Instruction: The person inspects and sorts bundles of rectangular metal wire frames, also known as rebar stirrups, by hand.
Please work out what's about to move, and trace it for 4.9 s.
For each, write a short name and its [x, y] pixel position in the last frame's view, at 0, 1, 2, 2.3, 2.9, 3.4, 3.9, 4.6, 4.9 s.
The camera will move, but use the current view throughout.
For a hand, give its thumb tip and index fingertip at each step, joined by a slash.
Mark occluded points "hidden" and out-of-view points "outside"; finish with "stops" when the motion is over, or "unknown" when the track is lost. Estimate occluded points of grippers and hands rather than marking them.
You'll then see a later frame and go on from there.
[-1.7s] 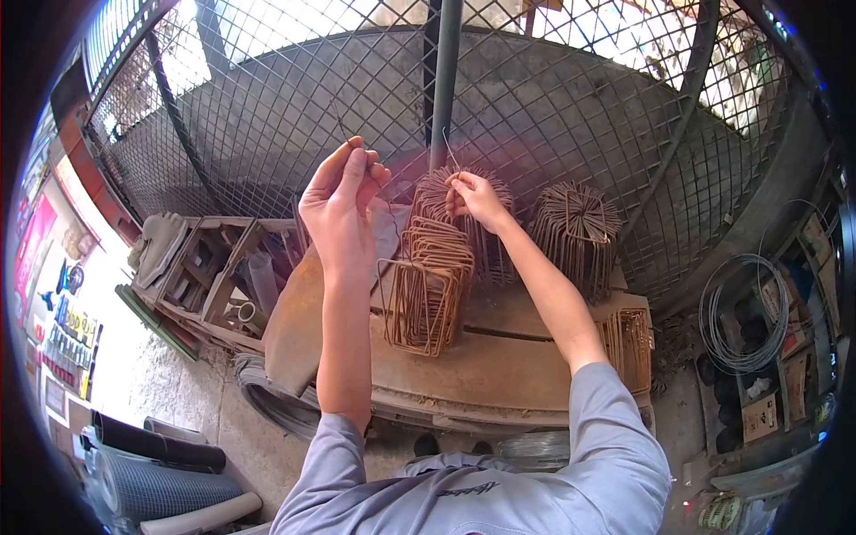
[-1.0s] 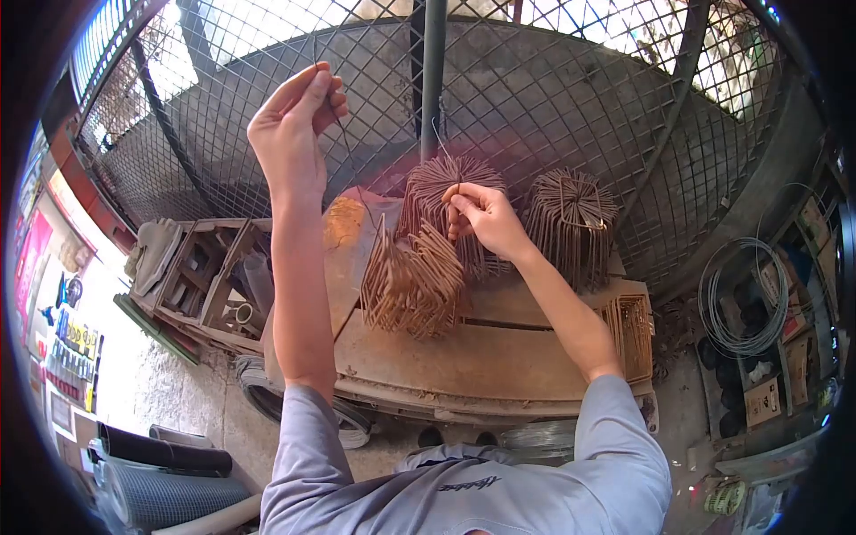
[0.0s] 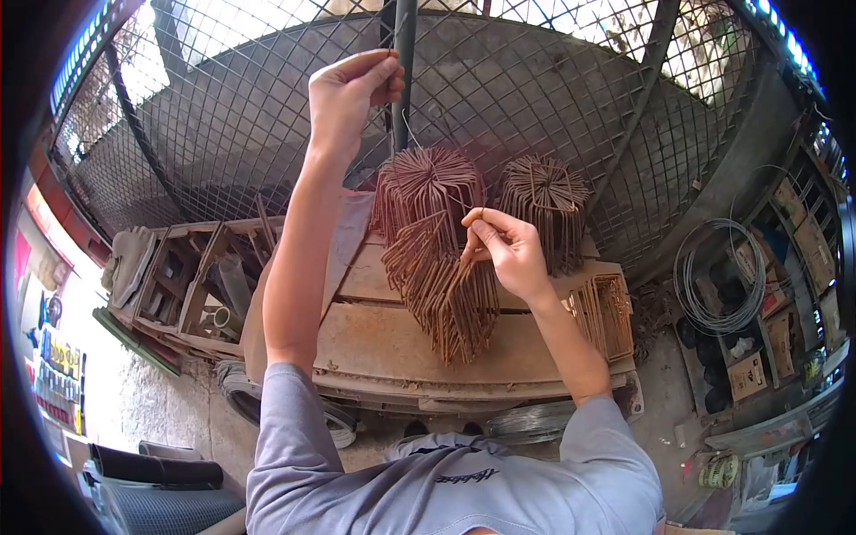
thin silver tie wire: [455, 198] [474, 220] [481, 231] [481, 234] [483, 233] [486, 235] stops
left hand: [392, 61]/[392, 55] [434, 57]/[436, 54] [429, 80]/[425, 75] [433, 84]/[429, 78] [422, 137]/[425, 129] [432, 173]/[436, 158] [466, 264]/[470, 247] [602, 316]/[591, 313] [605, 317]/[597, 317]
right hand: [474, 224]/[463, 225] [512, 233]/[497, 232] [502, 270]/[496, 264] [495, 272]/[488, 266] [487, 275]/[479, 270] [479, 292]/[475, 279] [517, 298]/[518, 280] [628, 317]/[632, 313] [629, 318]/[631, 313]

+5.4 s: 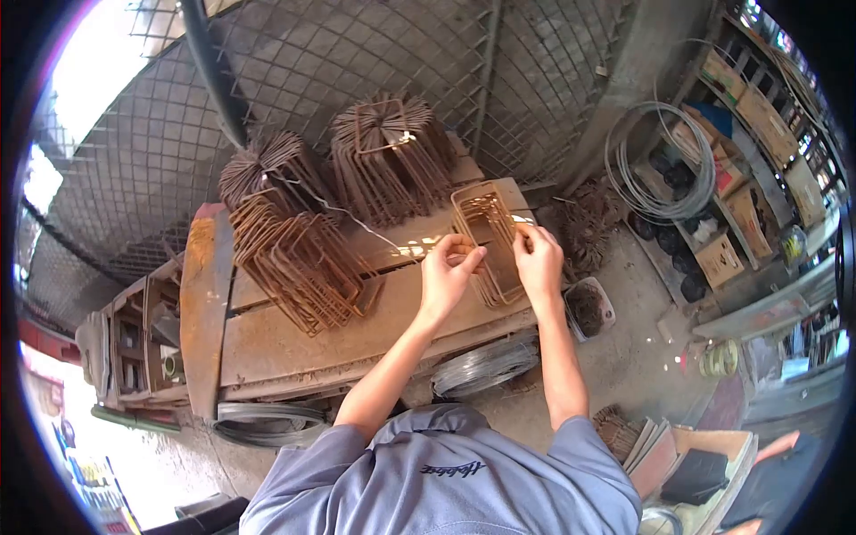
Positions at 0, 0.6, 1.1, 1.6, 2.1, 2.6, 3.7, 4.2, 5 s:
rusty rectangular rebar stirrup: [491, 243] [317, 261] [325, 270] [331, 272] hidden hidden hidden hidden hidden
rusty rectangular rebar stirrup: hidden [490, 248] [490, 248] [490, 248] [490, 247] [482, 237] [334, 271] [340, 274] hidden
left hand: [481, 248]/[473, 243] [315, 287]/[305, 277] [330, 299]/[321, 289] [383, 313]/[380, 303] [479, 254]/[467, 252] [470, 244]/[459, 240] [347, 298]/[338, 296] [376, 306]/[369, 300] [487, 260]/[470, 258]
right hand: [520, 234]/[521, 225] [352, 235]/[348, 226] [357, 257]/[355, 247] [404, 243]/[402, 230] [517, 237]/[522, 229] [509, 223]/[512, 215] [363, 257]/[365, 250] [397, 251]/[398, 238] [523, 246]/[526, 241]

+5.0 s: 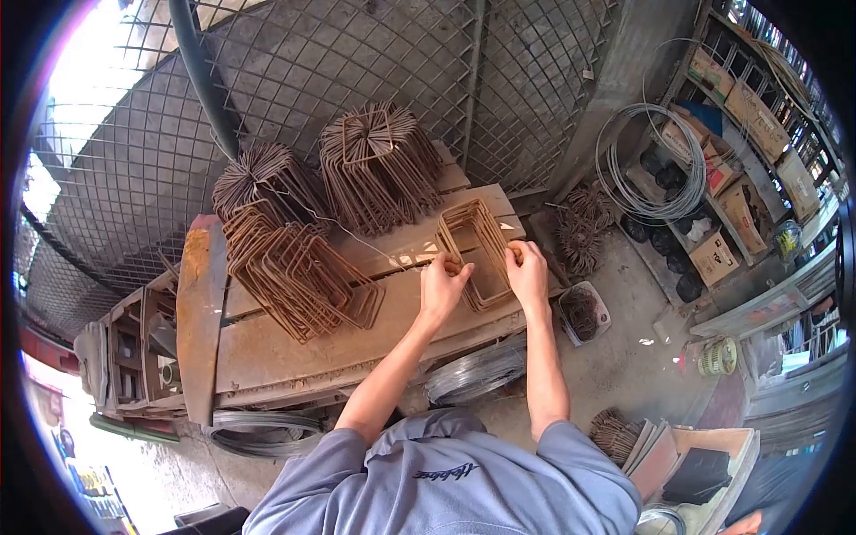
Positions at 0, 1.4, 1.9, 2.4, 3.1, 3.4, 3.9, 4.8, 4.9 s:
rusty rectangular rebar stirrup: [477, 253] [335, 277] [339, 278] hidden hidden hidden hidden hidden hidden
rusty rectangular rebar stirrup: hidden [472, 257] [472, 257] [474, 256] [475, 253] [459, 240] [333, 241] [339, 280] [340, 281]
left hand: [472, 265]/[455, 264] [350, 310]/[338, 303] [358, 323]/[348, 316] [460, 272]/[447, 266] [467, 261]/[457, 261] [449, 253]/[438, 247] [343, 275]/[326, 267] [346, 308]/[334, 308] [346, 309]/[333, 309]
right hand: [508, 251]/[511, 246] [365, 264]/[366, 259] [371, 265]/[372, 257] [501, 248]/[507, 236] [507, 245]/[508, 236] [490, 230]/[492, 222] [371, 219]/[371, 209] [366, 266]/[368, 257] [366, 267]/[368, 260]

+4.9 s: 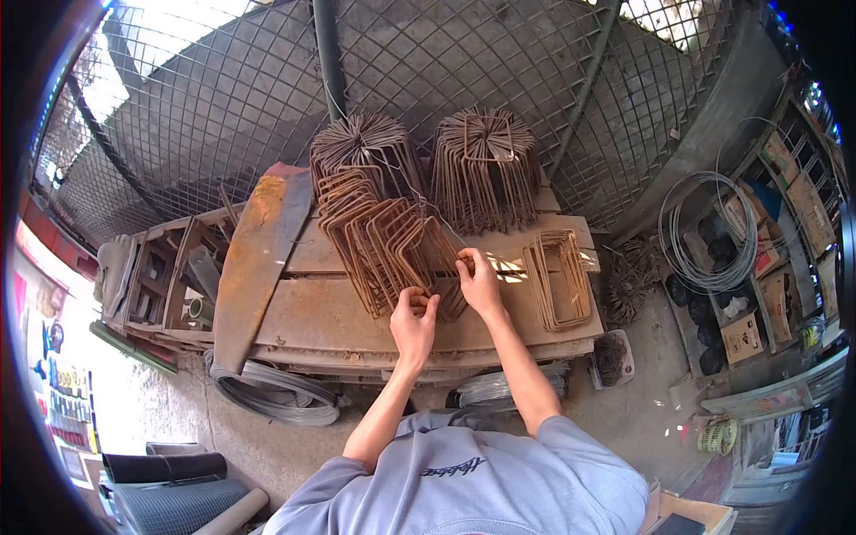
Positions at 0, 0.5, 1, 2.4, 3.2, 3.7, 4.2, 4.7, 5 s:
rusty rectangular rebar stirrup: [562, 280] [562, 280] [562, 278] [468, 233] [438, 267] [444, 270] hidden hidden hidden
left hand: [436, 296]/[422, 293] [510, 300]/[499, 296] [552, 282]/[536, 273] [460, 256]/[439, 246] [447, 298]/[430, 292] [446, 301]/[433, 300] [520, 291]/[510, 291] [552, 283]/[538, 281] [547, 284]/[536, 283]
right hand: [459, 261]/[462, 254] [545, 264]/[552, 252] [581, 276]/[585, 270] [497, 221]/[501, 209] [458, 261]/[461, 253] [469, 264]/[473, 252] [563, 265]/[570, 256] [579, 280]/[584, 274] [582, 277]/[584, 272]

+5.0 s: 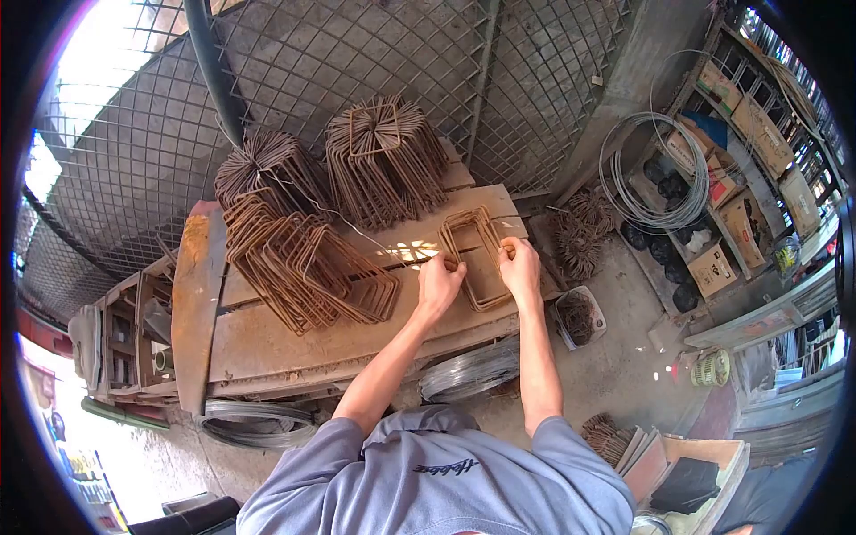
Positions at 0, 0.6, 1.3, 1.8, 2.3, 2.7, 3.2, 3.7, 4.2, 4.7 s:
rusty rectangular rebar stirrup: [476, 257] [452, 242] [330, 266] [346, 275] [349, 276] [353, 274] hidden hidden hidden hidden
rusty rectangular rebar stirrup: hidden hidden [482, 256] [482, 256] [482, 256] [482, 256] [479, 257] [478, 256] [468, 250] [366, 248]
left hand: [463, 265]/[453, 265] [437, 254]/[426, 247] [334, 296]/[324, 292] [355, 306]/[347, 306] [352, 303]/[344, 306] [403, 305]/[397, 304] [470, 265]/[456, 263] [462, 264]/[451, 261] [451, 260]/[444, 258] [352, 285]/[350, 273]
right hand: [503, 249]/[505, 243] [473, 232]/[476, 223] [356, 244]/[354, 236] [372, 261]/[373, 253] [374, 258]/[373, 250] [433, 241]/[434, 233] [504, 250]/[509, 244] [500, 247]/[502, 243] [487, 240]/[490, 234] [392, 235]/[391, 224]

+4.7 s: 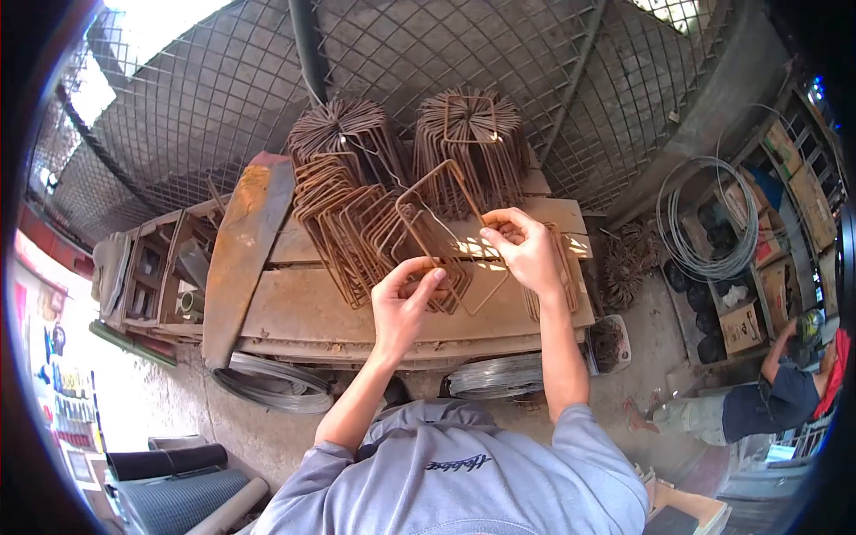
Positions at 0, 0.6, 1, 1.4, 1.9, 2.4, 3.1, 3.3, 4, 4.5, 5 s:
rusty rectangular rebar stirrup: [455, 237] [423, 257] [428, 261] [435, 262] hidden hidden hidden hidden hidden hidden hidden
rusty rectangular rebar stirrup: hidden [545, 272] [545, 272] [545, 272] [545, 271] [546, 269] [445, 241] [420, 248] [434, 261] [438, 261] hidden
left hand: [438, 272]/[437, 259] [422, 278]/[421, 274] [428, 286]/[425, 284] [450, 306]/[447, 306] [527, 281]/[515, 273] [537, 273]/[531, 270] [443, 282]/[431, 271] [417, 289]/[406, 279] [437, 298]/[430, 289] [482, 305]/[479, 298] [531, 280]/[520, 273]
right hand: [484, 230]/[485, 219] [450, 246]/[452, 236] [453, 252]/[455, 243] [484, 255]/[484, 246] [567, 271]/[573, 265] [570, 269]/[573, 263] [476, 232]/[478, 222] [447, 237]/[447, 225] [459, 256]/[462, 246] [509, 255]/[511, 244] [565, 272]/[569, 267]

